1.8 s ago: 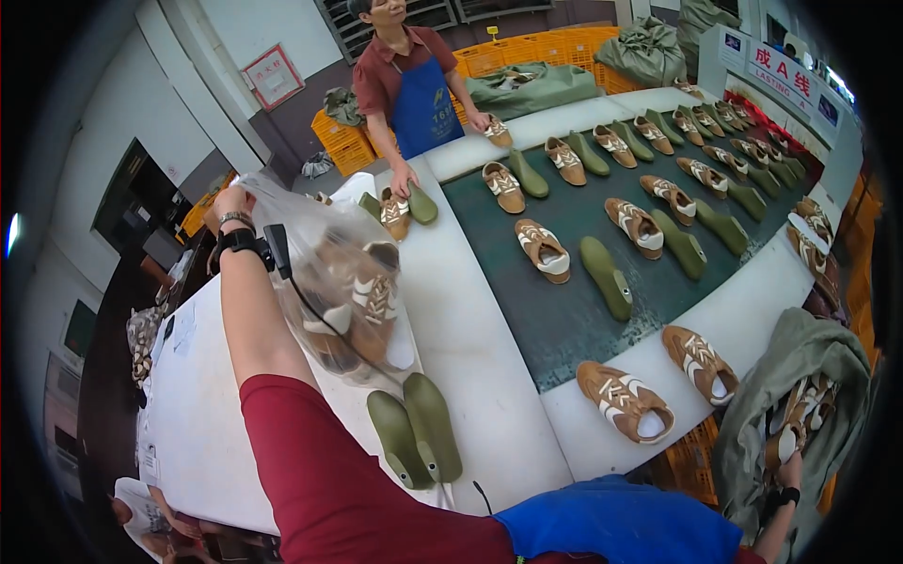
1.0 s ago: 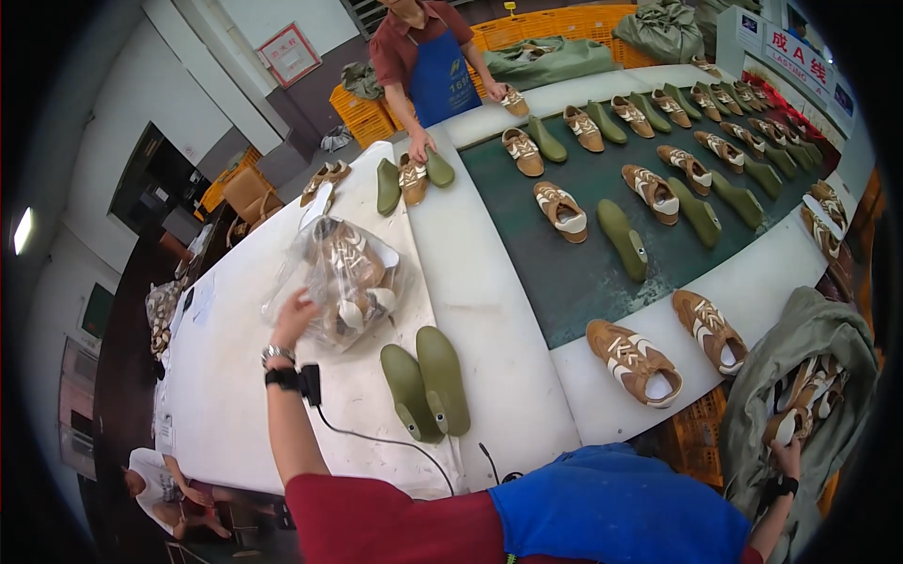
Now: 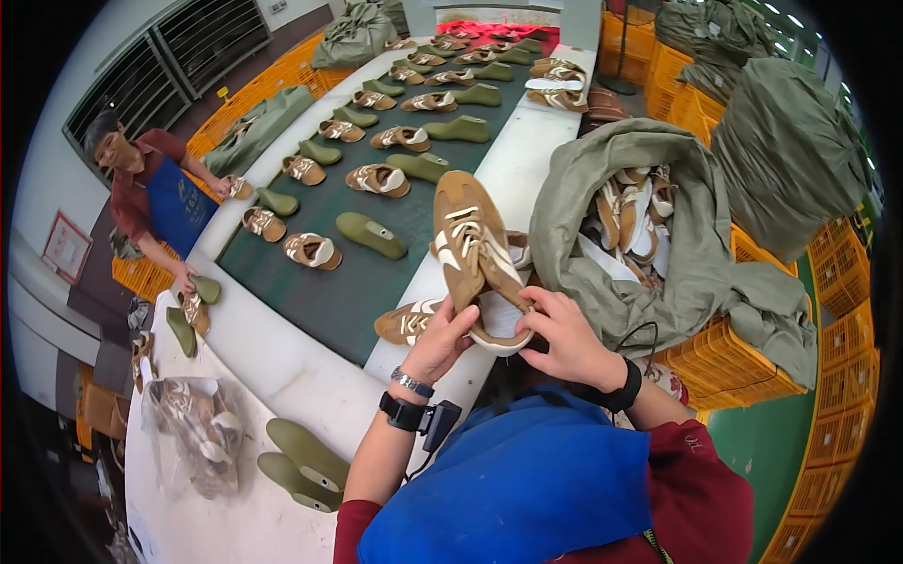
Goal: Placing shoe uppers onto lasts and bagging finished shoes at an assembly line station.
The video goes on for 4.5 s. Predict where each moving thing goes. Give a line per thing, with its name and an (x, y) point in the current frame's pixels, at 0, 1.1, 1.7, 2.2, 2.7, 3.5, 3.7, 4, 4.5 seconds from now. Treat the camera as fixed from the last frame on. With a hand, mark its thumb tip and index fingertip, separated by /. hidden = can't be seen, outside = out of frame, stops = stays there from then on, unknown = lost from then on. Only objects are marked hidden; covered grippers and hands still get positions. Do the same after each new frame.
green shoe last: (308, 451) (308, 451) (308, 451) (332, 404) (326, 327) (336, 309) stops
green shoe last: (293, 479) (293, 479) (289, 470) (315, 431) (303, 396) stops
brown and white shoe upper: (409, 323) (409, 323) (409, 323) (409, 323) (409, 323) (409, 323) (409, 323) (402, 331) (273, 306)
brown and white shoe upper: (477, 261) (636, 229) hidden hidden hidden hidden hidden hidden hidden
left hand: (471, 308)/(472, 287) (392, 406)/(381, 399) (317, 469)/(306, 481) (355, 428)/(344, 432) (339, 413)/(322, 406) (336, 416)/(319, 406) (332, 417)/(316, 407) (334, 417)/(316, 407) (349, 416)/(332, 407)
right hand: (529, 352)/(525, 328) (630, 267)/(633, 258) (554, 199)/(560, 192) (372, 431)/(346, 410) (336, 344)/(327, 337) (354, 310)/(342, 303) (446, 331)/(439, 333) (463, 344)/(457, 340) (294, 315)/(291, 307)

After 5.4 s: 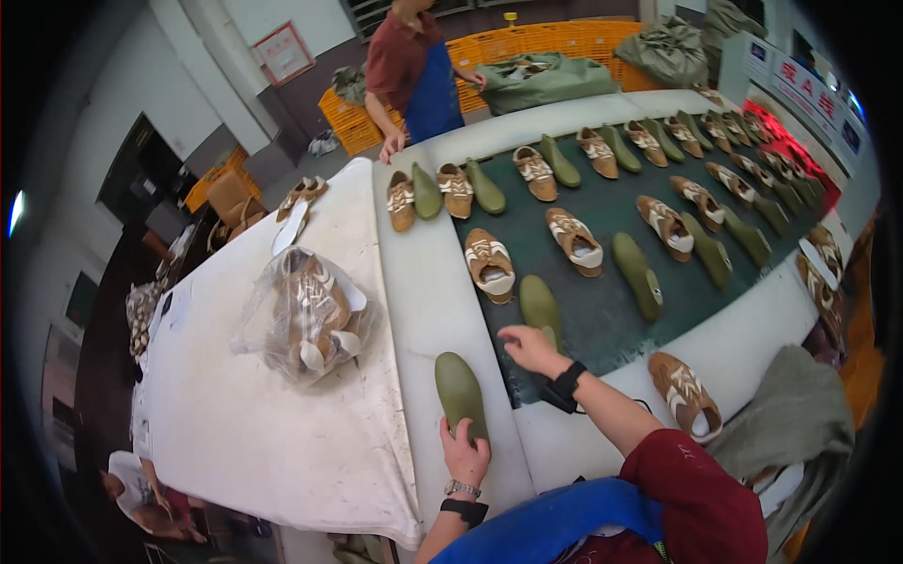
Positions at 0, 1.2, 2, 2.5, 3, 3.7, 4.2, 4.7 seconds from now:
green shoe last: (461, 400) (465, 409) (491, 435) (505, 428) stops
brown and white shoe upper: (684, 395) (656, 390) (666, 435) stops
brown and white shoe upper: hidden (767, 512) (764, 487) (830, 439) (693, 364) (660, 382) stops
grey-green woven sack: (783, 430) (783, 430) (783, 430) (767, 477) (763, 469) (763, 441) (766, 437) (809, 433)
left hand: (476, 439)/(469, 421) (462, 429)/(458, 406) (520, 419)/(526, 391) (693, 456)/(711, 429) (676, 431)/(673, 427) (748, 372)/(770, 357) (749, 396)/(768, 335) (829, 356)/(828, 348)
right hand: (510, 344)/(502, 331) (665, 434)/(656, 424) (743, 501)/(744, 509) (790, 472)/(812, 460) (691, 410)/(684, 400) (810, 410)/(838, 366) (826, 409)/(827, 400) unknown

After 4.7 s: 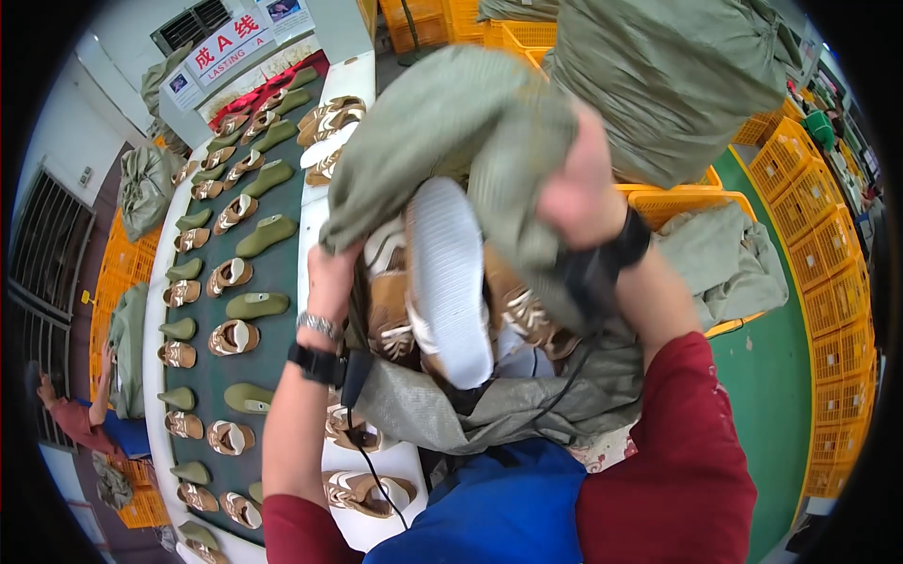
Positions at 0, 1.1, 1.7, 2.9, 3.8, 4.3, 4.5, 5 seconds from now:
green shoe last: outside outside outside outside outside (310, 548) (306, 532) (295, 545)
brown and white shoe upper: (368, 492) (368, 492) (368, 492) (346, 542) (374, 558) (359, 533) (356, 533) (348, 553)
brown and white shoe upper: hidden (505, 319) (505, 316) (349, 438) stops
grey-green woven sack: (480, 254) (482, 288) (484, 294) (466, 310) stops
left hand: (359, 234)/(356, 224) (463, 433)/(452, 413) (456, 456)/(447, 438) (401, 519)/(374, 511) outside (326, 549)/(311, 546) (318, 534)/(305, 530) (330, 557)/(299, 553)
right hand: (546, 124)/(517, 105) (527, 448)/(538, 432) (504, 384)/(512, 381) (403, 456)/(376, 454) outside/(416, 551) (424, 526)/(416, 508) (424, 532)/(418, 512) (414, 546)/(404, 532)

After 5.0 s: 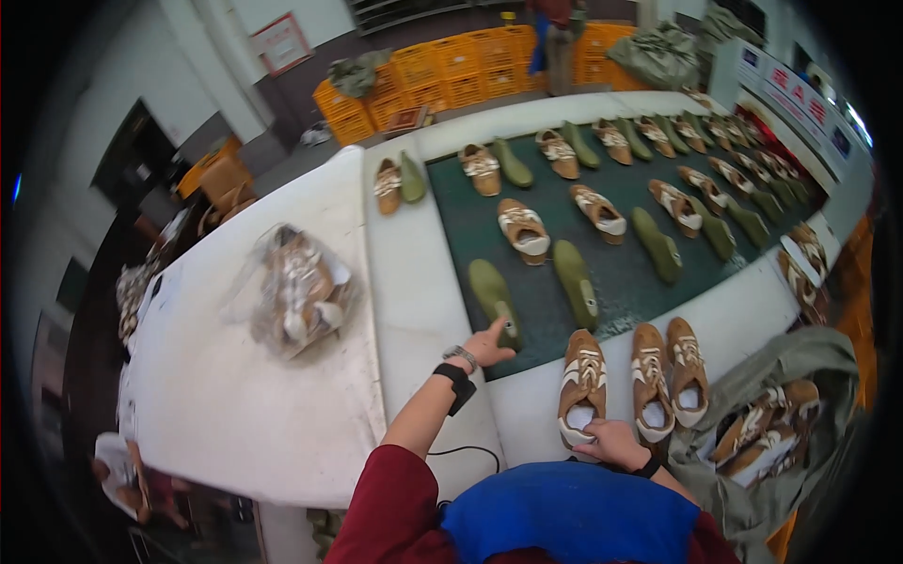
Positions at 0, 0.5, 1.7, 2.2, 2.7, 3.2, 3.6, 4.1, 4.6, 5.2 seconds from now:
green shoe last: (495, 302) (518, 296) stops
brown and white shoe upper: (581, 391) (471, 391) (459, 252) (466, 249) (468, 258) stops
brown and white shoe upper: hidden hidden hidden hidden (766, 463) (770, 469) (740, 425) (631, 366) (600, 363) (567, 427)
left hand: (509, 351)/(504, 313) (489, 446)/(474, 425) (475, 285)/(460, 271) (473, 281)/(461, 255) (641, 443)/(664, 430) (670, 442)/(707, 416) (671, 436)/(692, 411) (617, 415)/(623, 395) (609, 397)/(606, 361) (274, 318)/(241, 316)
right hand: (575, 451)/(586, 437) (526, 436)/(513, 413) (582, 438)/(587, 417) (575, 436)/(581, 414) (698, 434)/(712, 429) (781, 497)/(784, 486) (794, 447)/(776, 432) (650, 427)/(667, 385) (628, 417)/(625, 385) (604, 441)/(594, 421)

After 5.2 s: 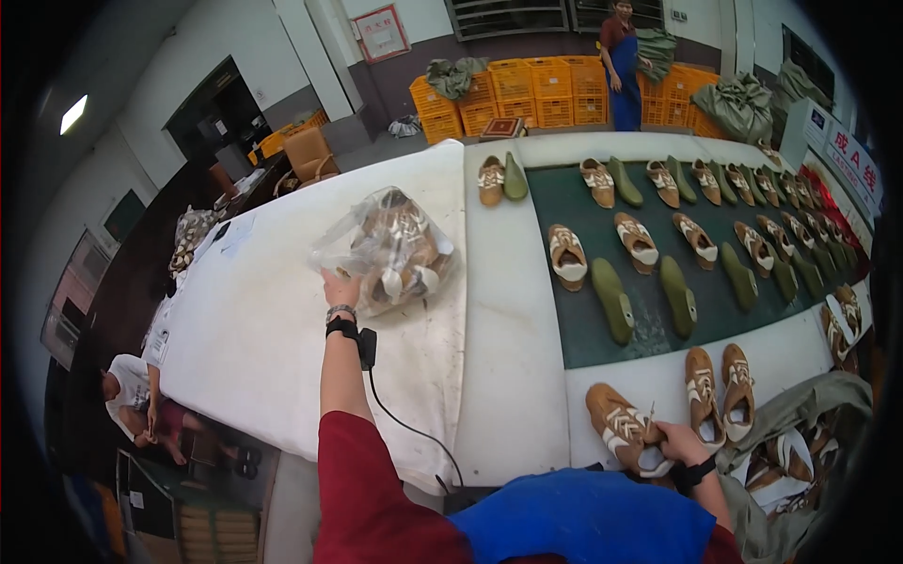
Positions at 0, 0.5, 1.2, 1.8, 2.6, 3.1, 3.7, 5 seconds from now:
clear plastic bag of shoe uppers: (391, 254) (369, 256) (377, 254) (402, 283) (400, 283) stops
brown and white shoe upper: (628, 430) (616, 422) (616, 422) (616, 422) (616, 422) (616, 422) (616, 422) (607, 348)
left hand: (362, 275)/(324, 267) (435, 249)/(437, 250) (399, 279)/(394, 280) (442, 324)/(438, 308) (377, 339)/(377, 335) (384, 301)/(378, 293) (382, 323)/(362, 301) (343, 348)/(345, 332)
right hand: (663, 445)/(655, 425) (600, 331)/(590, 310) (591, 375)/(581, 365) (502, 293)/(495, 286) (512, 302)/(505, 293) (474, 302)/(473, 270) (592, 393)/(579, 363) (612, 369)/(608, 360)

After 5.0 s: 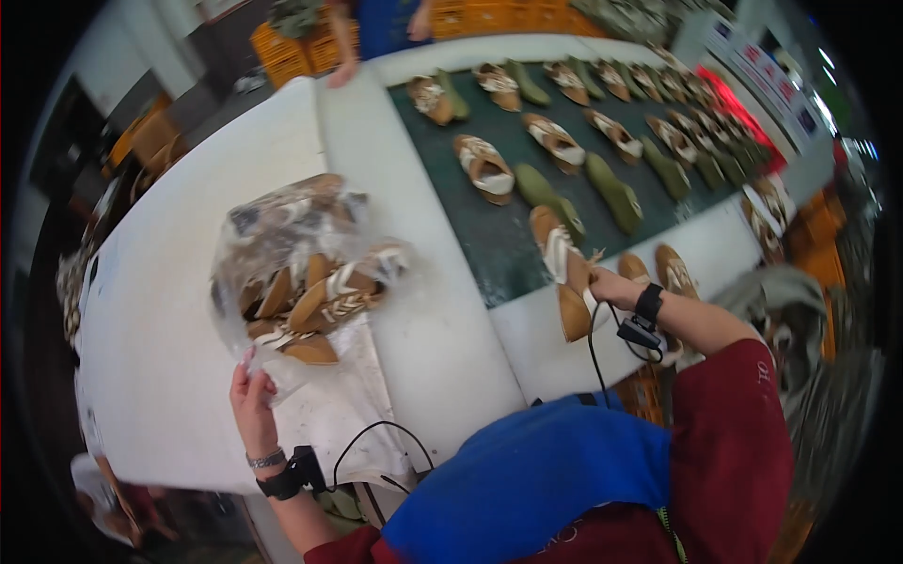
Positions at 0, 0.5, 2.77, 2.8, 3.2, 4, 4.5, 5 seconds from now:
clear plastic bag of shoe uppers: (299, 271) (318, 282) (806, 332) stops
brown and white shoe upper: (564, 271) (552, 253) hidden hidden hidden hidden hidden hidden
brown and white shoe upper: hidden hidden (756, 361) (757, 365) (773, 364) (643, 308) (609, 308) (610, 321)
brown and white shoe upper: hidden hidden hidden hidden hidden (708, 381) (754, 370) (709, 295)
left hand: (261, 373)/(253, 349) (261, 371)/(252, 347) (703, 368)/(732, 355) (710, 365)/(741, 353) (742, 379)/(771, 347) (620, 308)/(641, 306) (597, 316)/(604, 310) (602, 321)/(573, 286)
right hand: (577, 293)/(567, 283) (588, 237)/(590, 221) (766, 394)/(766, 387) (767, 400)/(768, 391) (792, 406)/(789, 387) (739, 373)/(734, 364) (783, 402)/(781, 382) (705, 352)/(736, 322)

